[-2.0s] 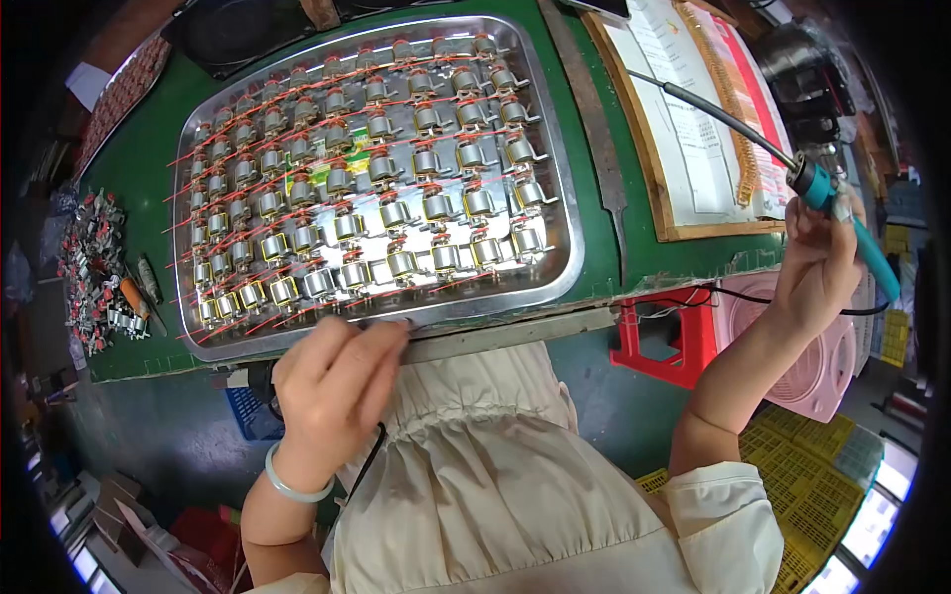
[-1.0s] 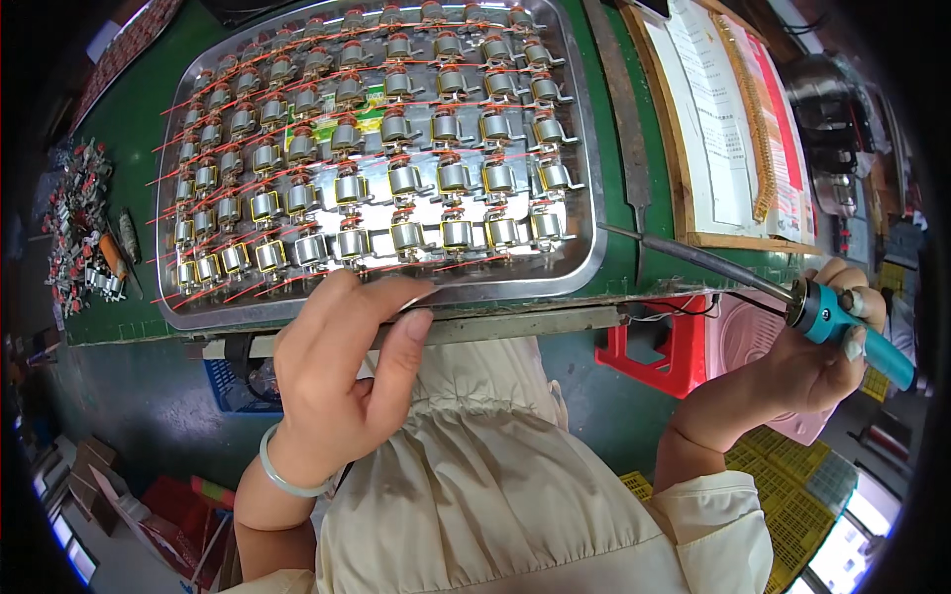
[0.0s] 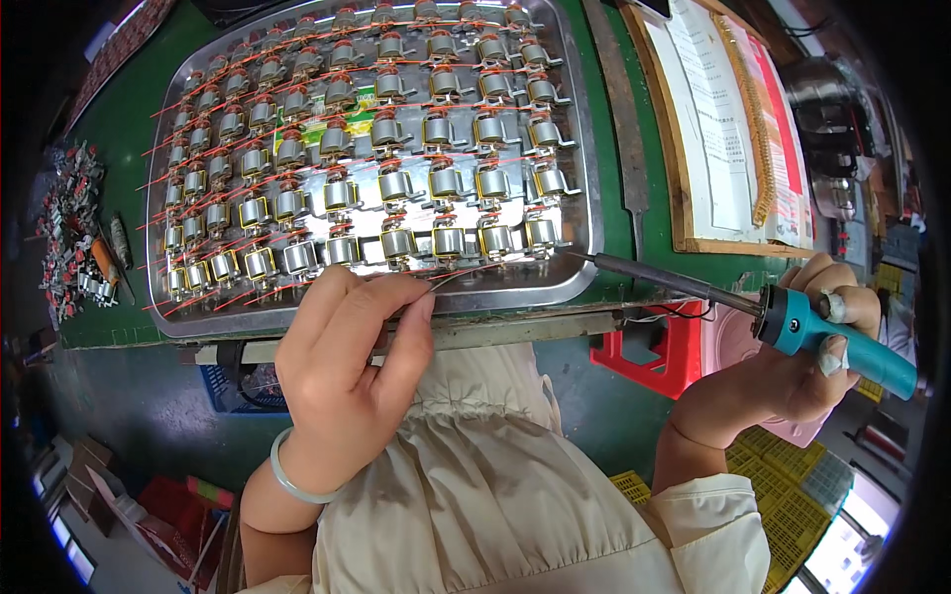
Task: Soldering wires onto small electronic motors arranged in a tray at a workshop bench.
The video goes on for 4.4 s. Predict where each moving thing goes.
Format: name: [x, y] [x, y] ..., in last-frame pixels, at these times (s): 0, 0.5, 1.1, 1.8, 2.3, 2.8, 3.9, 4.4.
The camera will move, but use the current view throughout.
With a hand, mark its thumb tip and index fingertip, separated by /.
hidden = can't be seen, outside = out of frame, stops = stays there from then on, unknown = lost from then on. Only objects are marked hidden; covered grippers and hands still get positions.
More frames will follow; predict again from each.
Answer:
teal-handled soldering iron: [759, 310] [753, 309] [759, 309] [768, 315] [727, 311] [724, 307] [701, 307] [687, 308]
thin silver solder wire: [473, 272] [474, 270] [476, 271] [407, 276] [428, 278] [427, 276] [376, 283] [375, 285]
left hand: [417, 310]/[414, 292] [420, 309]/[414, 288] [422, 308]/[419, 290] [361, 313]/[354, 301] [374, 313]/[366, 304] [374, 312]/[365, 304] [327, 319]/[318, 309] [326, 322]/[319, 312]
right hand: [825, 354]/[828, 301] [823, 349]/[826, 298] [826, 354]/[829, 303] [839, 365]/[837, 308] [806, 359]/[811, 300] [805, 351]/[806, 292] [795, 362]/[798, 292] [785, 358]/[785, 282]

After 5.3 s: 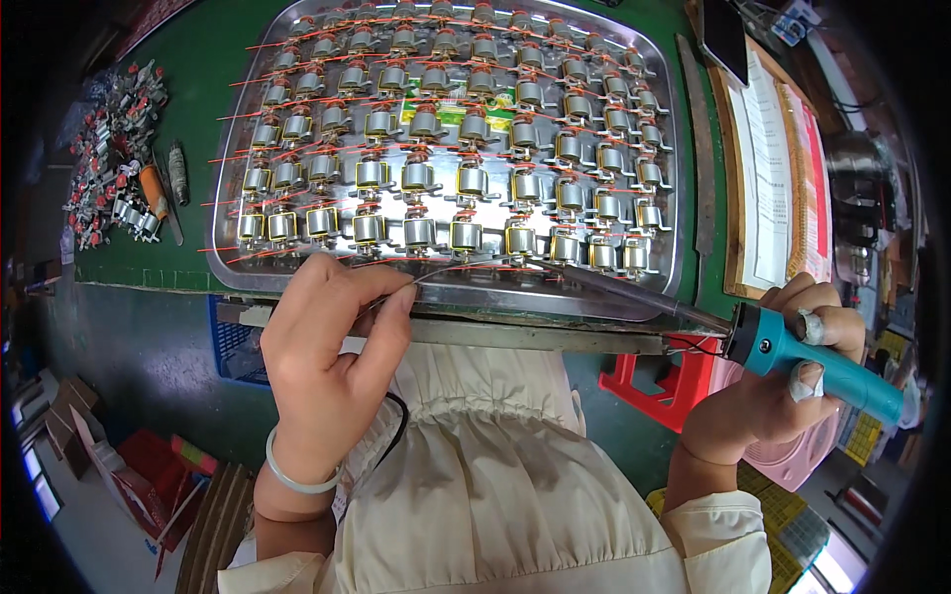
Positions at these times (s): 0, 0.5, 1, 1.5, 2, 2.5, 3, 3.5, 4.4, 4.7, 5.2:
teal-handled soldering iron: [728, 330] [726, 327] [725, 327] [729, 334] [692, 320] [707, 322] [704, 316] [662, 315] [724, 309] [738, 312] [734, 314]
thin silver solder wire: [455, 267] [456, 267] [425, 265] [395, 264] [401, 267] [373, 264] [367, 265] [364, 265] [371, 268] [400, 272] [406, 273]
right hand: [807, 373]/[809, 318] [805, 368]/[808, 317] [802, 371]/[802, 318] [809, 387]/[812, 320] [785, 378]/[785, 307] [796, 383]/[794, 309] [795, 374]/[797, 301] [754, 384]/[776, 301] [813, 379]/[812, 299] [815, 376]/[819, 307] [810, 380]/[810, 310]

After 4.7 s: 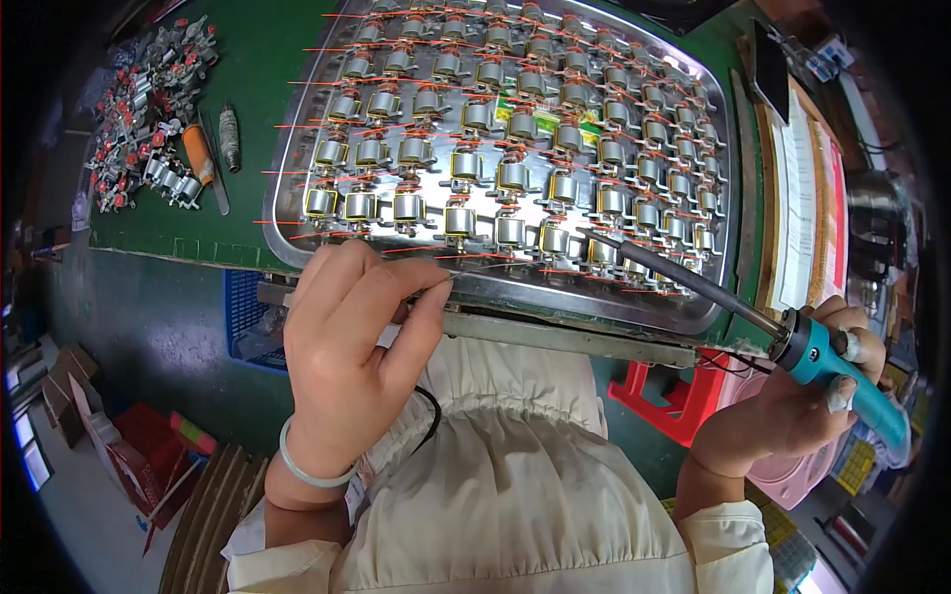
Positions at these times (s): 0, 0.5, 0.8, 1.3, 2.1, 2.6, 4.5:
teal-handled soldering iron: [780, 334] [775, 335] [770, 340] [759, 338] [725, 342] [727, 337] [696, 321]
thin silver solder wire: [490, 269] [496, 270] [418, 260] [394, 252] stops
left hand: [430, 295]/[428, 279] [434, 298]/[431, 283] [368, 291]/[363, 278] [342, 281]/[337, 267] [348, 283]/[344, 265] [350, 283]/[342, 267] [348, 275]/[339, 261]
right hand: [838, 390]/[842, 334] [832, 394]/[835, 337] [832, 404]/[835, 342] [825, 405]/[830, 349] [799, 402]/[806, 344] [802, 399]/[809, 338] [784, 382]/[784, 303]

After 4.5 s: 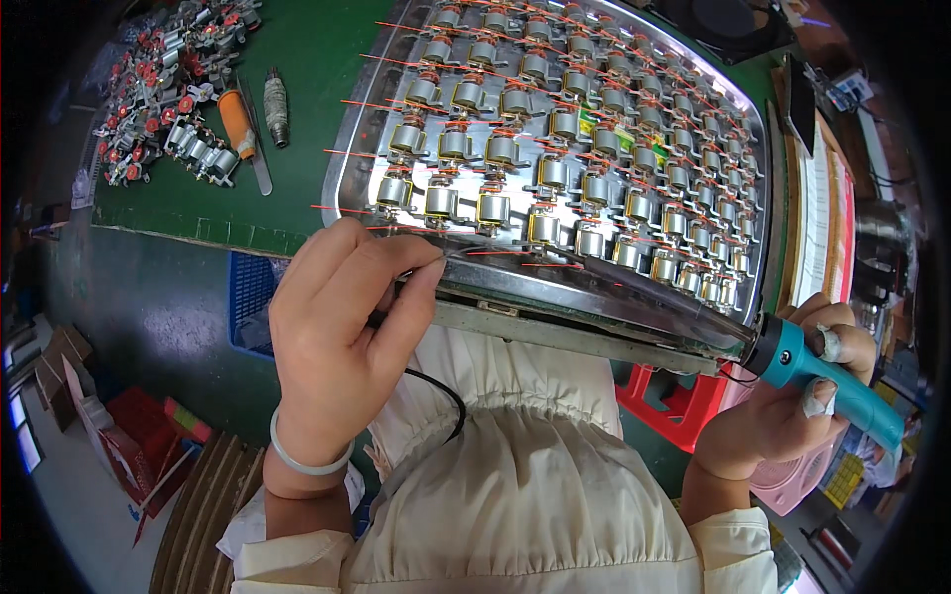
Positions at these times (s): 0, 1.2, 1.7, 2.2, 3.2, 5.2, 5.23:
teal-handled soldering iron: [753, 342] [759, 354] [728, 372] [715, 362] [710, 362] [674, 334] [674, 334]
thin silver solder wire: [478, 251] [399, 229] [422, 216] [432, 221] [375, 217] [379, 225] [381, 225]
left hand: [424, 275]/[418, 259] [353, 253]/[345, 243] [371, 237]/[364, 222] [377, 237]/[372, 224] [328, 240]/[320, 224] [335, 246]/[328, 228] [335, 246]/[328, 228]
right hand: [820, 394]/[819, 331] [828, 414]/[828, 354] [783, 451]/[807, 386] [771, 444]/[791, 373] [775, 446]/[798, 374] [762, 410]/[775, 344] [762, 408]/[776, 344]

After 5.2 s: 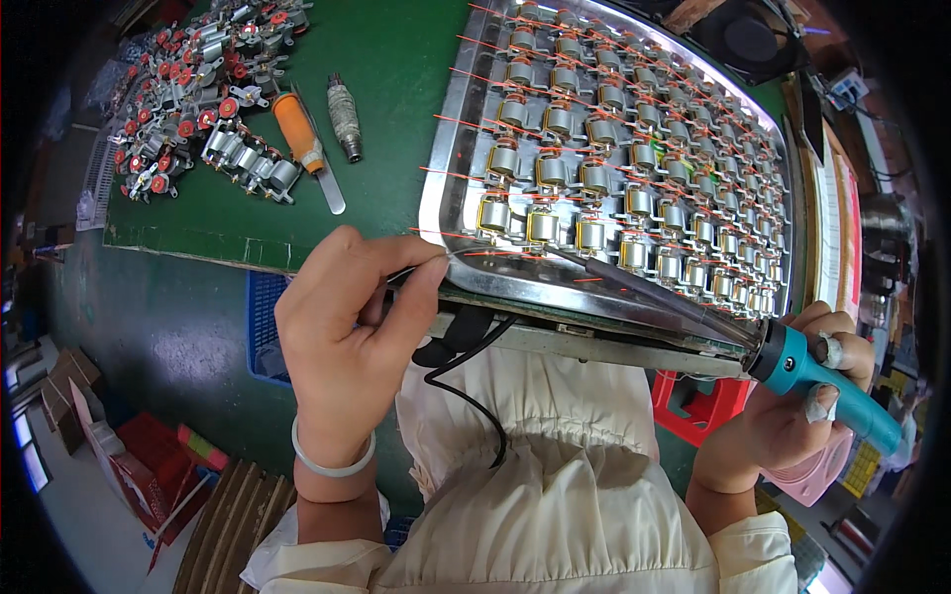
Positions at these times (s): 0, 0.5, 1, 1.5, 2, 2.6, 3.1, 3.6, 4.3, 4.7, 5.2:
teal-handled soldering iron: [753, 345] [741, 344] [724, 331] [726, 334] [742, 340] [809, 349] [844, 349] [778, 380] [751, 357] [752, 354] [772, 362]
thin silver solder wire: [481, 251] [435, 238] [433, 242] [433, 242] [418, 237] [430, 302] [437, 309] [404, 231] [411, 234] stops
left hand: [427, 272]/[425, 254] [383, 266]/[374, 255] [384, 269]/[378, 257] [382, 269]/[376, 257] [371, 266]/[362, 256] [383, 327]/[375, 326] [380, 340]/[367, 335] [337, 279]/[329, 269] [352, 277]/[340, 265] stops
right hand: [827, 395]/[825, 344] [811, 413]/[816, 340] [802, 390]/[811, 329] [803, 399]/[807, 329] [817, 409]/[818, 336] [856, 409]/[859, 351] [874, 401]/[879, 360] [816, 463]/[839, 390] [810, 430]/[825, 368] [811, 425]/[825, 366] [832, 423]/[839, 362]

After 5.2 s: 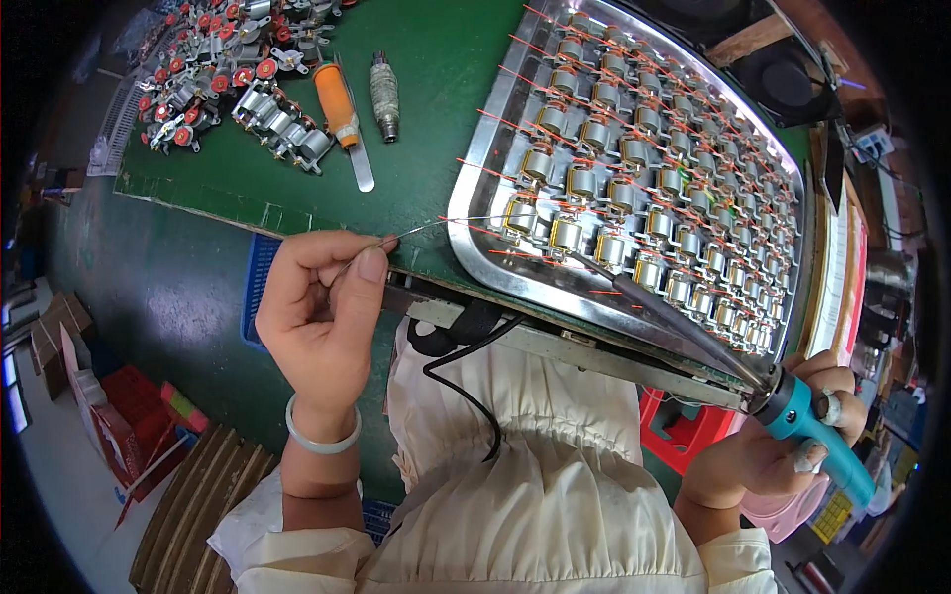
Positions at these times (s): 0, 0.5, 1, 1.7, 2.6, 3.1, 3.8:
teal-handled soldering iron: [762, 389] [771, 381] [853, 396] [847, 380] [837, 373] stops
thin silver solder wire: [437, 223] [445, 254] [611, 363] [768, 296] [774, 298] [779, 303] [755, 289]
left hand: [370, 255]/[360, 246] [389, 272]/[384, 261] [575, 367]/[581, 353] [753, 288]/[763, 281] [757, 288]/[764, 284] [762, 292]/[769, 288] [738, 280]/[744, 274]
right hand: [814, 451]/[825, 396] [821, 445]/[832, 389] [874, 450]/[883, 415] [871, 408]/[873, 387] [864, 397]/[864, 378] [863, 395]/[866, 374] [860, 413]/[863, 389]

